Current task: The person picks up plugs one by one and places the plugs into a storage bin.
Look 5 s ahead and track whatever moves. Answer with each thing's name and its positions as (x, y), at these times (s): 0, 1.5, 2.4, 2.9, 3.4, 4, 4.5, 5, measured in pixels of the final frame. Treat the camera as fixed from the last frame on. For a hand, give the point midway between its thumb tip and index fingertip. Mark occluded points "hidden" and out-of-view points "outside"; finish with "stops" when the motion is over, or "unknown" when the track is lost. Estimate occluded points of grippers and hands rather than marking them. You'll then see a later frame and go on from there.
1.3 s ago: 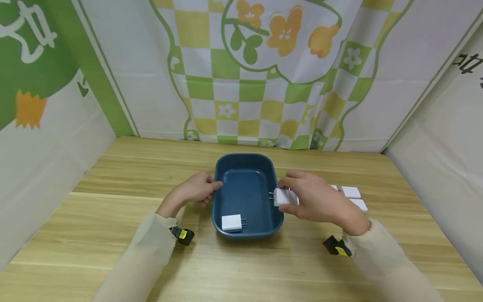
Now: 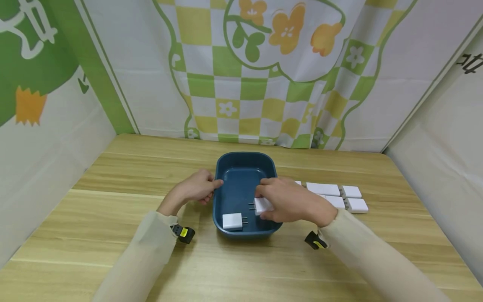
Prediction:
white plug adapter: (263, 206) (260, 219) stops
right hand: (252, 207) (250, 220) (251, 222) (251, 222) (249, 221) (247, 212) (250, 203) (257, 197)

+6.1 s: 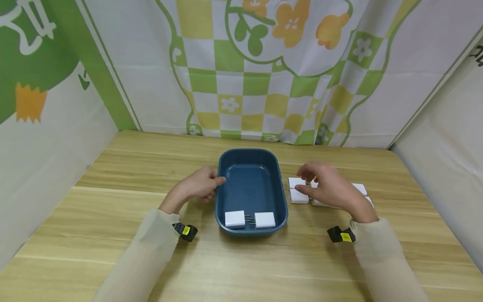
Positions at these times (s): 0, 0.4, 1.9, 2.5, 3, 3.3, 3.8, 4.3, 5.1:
white plug adapter: (299, 196) (299, 196) (298, 196) (297, 197) (297, 197) (297, 197) (297, 194) (300, 190) (300, 183)
right hand: (289, 182) (291, 185) (286, 196) (284, 196) (285, 196) (284, 197) (284, 194) (288, 188) (289, 183)

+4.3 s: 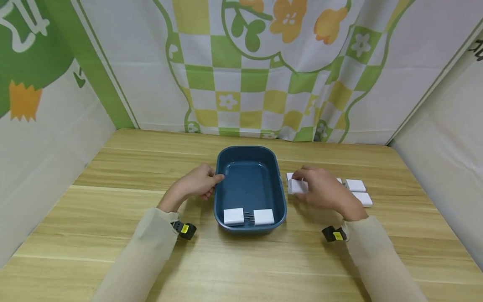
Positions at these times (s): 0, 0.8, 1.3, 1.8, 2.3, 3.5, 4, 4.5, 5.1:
white plug adapter: (299, 187) (299, 180) (297, 181) (296, 181) (293, 180) (259, 184) (245, 186) (237, 190) (234, 190)
right hand: (287, 186) (288, 180) (286, 181) (284, 182) (281, 181) (247, 186) (234, 187) (227, 192) (224, 191)

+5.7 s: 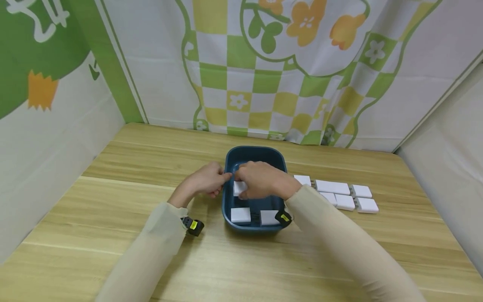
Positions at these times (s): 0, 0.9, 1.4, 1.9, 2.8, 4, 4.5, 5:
white plug adapter: (241, 189) (240, 191) (240, 193) (240, 194) (240, 197) stops
right hand: (231, 189) (232, 193) (231, 195) (231, 194) (233, 193) (233, 197) (232, 186) (247, 182)

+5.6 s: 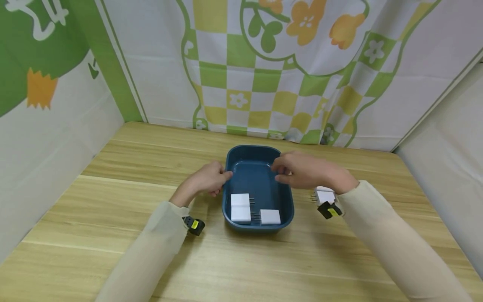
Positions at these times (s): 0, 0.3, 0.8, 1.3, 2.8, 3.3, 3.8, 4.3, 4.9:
dark blue plastic storage bin: (257, 188) (257, 188) (257, 188) (257, 187) (257, 188) (257, 188) (258, 189) (266, 193) (275, 203)
white plug adapter: (301, 180) (301, 180) (301, 180) (301, 180) (301, 178) (305, 185) (308, 187) (295, 187) (292, 190)
left hand: (221, 180) (222, 180) (221, 180) (222, 180) (222, 180) (222, 180) (222, 180) (229, 184) (236, 195)
right hand: (266, 174) (275, 169) (284, 167) (287, 174) (288, 177) (292, 184) (293, 185) (280, 186) (277, 190)

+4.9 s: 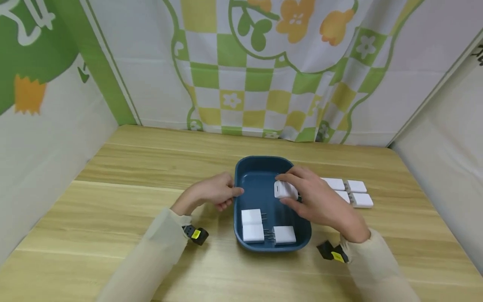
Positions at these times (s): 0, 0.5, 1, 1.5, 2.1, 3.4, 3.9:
white plug adapter: (285, 190) (282, 194) (280, 196) (270, 186) (254, 189) (253, 196) (254, 196)
left hand: (231, 196) (231, 196) (231, 189) (231, 188) (230, 186) (233, 182) (233, 182)
right hand: (271, 190) (267, 193) (265, 195) (255, 187) (242, 189) (241, 196) (242, 195)

